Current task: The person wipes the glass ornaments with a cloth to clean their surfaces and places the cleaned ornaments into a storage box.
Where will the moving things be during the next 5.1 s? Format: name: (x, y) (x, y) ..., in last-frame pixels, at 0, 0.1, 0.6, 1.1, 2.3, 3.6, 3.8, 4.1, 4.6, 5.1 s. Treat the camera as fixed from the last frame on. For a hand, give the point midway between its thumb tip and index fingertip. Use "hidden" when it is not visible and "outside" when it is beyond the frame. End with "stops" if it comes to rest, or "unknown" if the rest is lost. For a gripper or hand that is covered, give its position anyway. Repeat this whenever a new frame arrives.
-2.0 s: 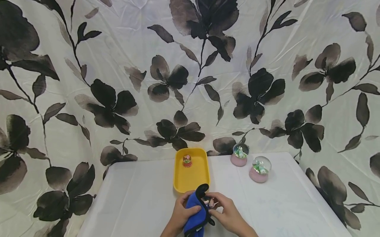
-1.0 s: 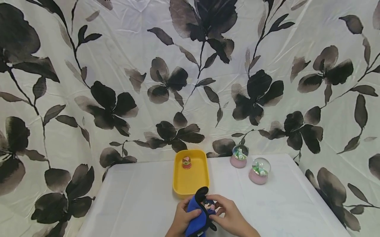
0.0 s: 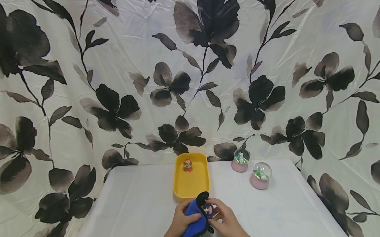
right hand: (200, 208) (201, 209) (201, 208) (200, 205) (200, 208) (202, 204) stops

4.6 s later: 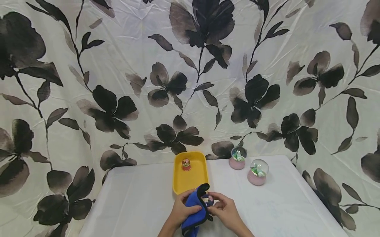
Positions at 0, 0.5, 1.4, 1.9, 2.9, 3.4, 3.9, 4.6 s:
blue cloth with black trim: (195, 211) (196, 212) (187, 215) (187, 218) (186, 216) (186, 215) (185, 217) (187, 218)
small ornament with pink base: (208, 200) (210, 202) (207, 188) (202, 167) (195, 158) (195, 161) (194, 165) (193, 166)
left hand: (195, 196) (195, 196) (185, 197) (184, 201) (182, 203) (183, 202) (182, 203) (183, 206)
right hand: (203, 199) (202, 199) (204, 183) (199, 163) (189, 155) (189, 158) (188, 161) (188, 163)

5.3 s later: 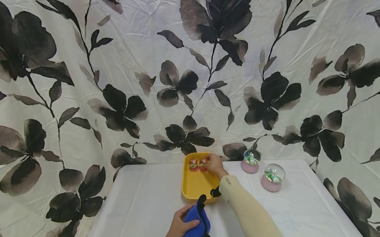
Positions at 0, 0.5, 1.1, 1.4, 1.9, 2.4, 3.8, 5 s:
blue cloth with black trim: (197, 221) (199, 221) (201, 224) (202, 224) (203, 224) (203, 224) (208, 208) (211, 203)
large snow globe with pink base: (273, 178) (273, 178) (273, 178) (273, 178) (273, 178) (274, 177) (265, 166) (227, 195)
left hand: (193, 208) (195, 209) (198, 211) (198, 212) (199, 212) (199, 213) (204, 189) (204, 183)
right hand: (198, 162) (202, 158) (233, 160) (255, 161) (268, 166) (266, 177) (259, 169) (226, 193)

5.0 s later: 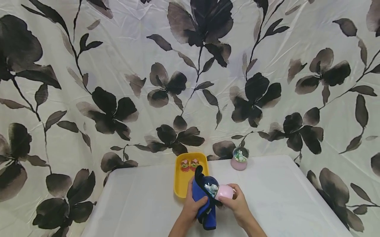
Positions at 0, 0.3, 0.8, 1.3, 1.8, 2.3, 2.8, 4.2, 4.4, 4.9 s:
blue cloth with black trim: (202, 199) (200, 202) (193, 204) (197, 209) (193, 199) (191, 196) (196, 207) (192, 214) (192, 214) (188, 207)
large snow globe with pink base: (217, 190) (215, 190) (211, 193) (210, 190) (210, 188) (208, 189) (211, 196) (210, 207) (211, 208) (208, 202)
left hand: (195, 180) (195, 182) (192, 183) (199, 192) (193, 183) (191, 181) (200, 193) (191, 188) (191, 192) (187, 192)
right hand: (217, 188) (213, 188) (205, 193) (206, 200) (206, 185) (205, 190) (203, 196) (202, 206) (203, 206) (204, 193)

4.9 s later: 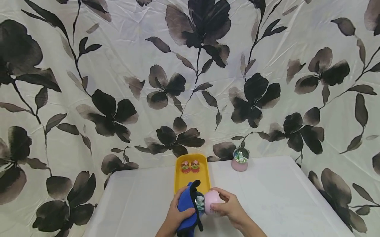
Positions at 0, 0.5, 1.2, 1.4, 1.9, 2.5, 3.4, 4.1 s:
blue cloth with black trim: (188, 208) (190, 211) (190, 212) (190, 208) (191, 200) (193, 203) (194, 202) (190, 204)
left hand: (187, 193) (186, 194) (194, 201) (193, 196) (191, 185) (192, 187) (193, 190) (190, 188)
right hand: (204, 195) (205, 202) (199, 215) (202, 210) (206, 192) (202, 198) (207, 192) (205, 199)

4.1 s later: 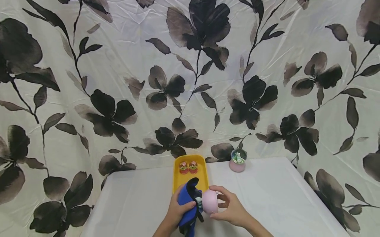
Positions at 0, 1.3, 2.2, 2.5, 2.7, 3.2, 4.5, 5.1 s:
left hand: (188, 189) (192, 193) (188, 194) (191, 199) (189, 197) (184, 186) (185, 189) (191, 195)
right hand: (204, 199) (206, 196) (197, 208) (201, 201) (203, 196) (201, 196) (204, 199) (200, 202)

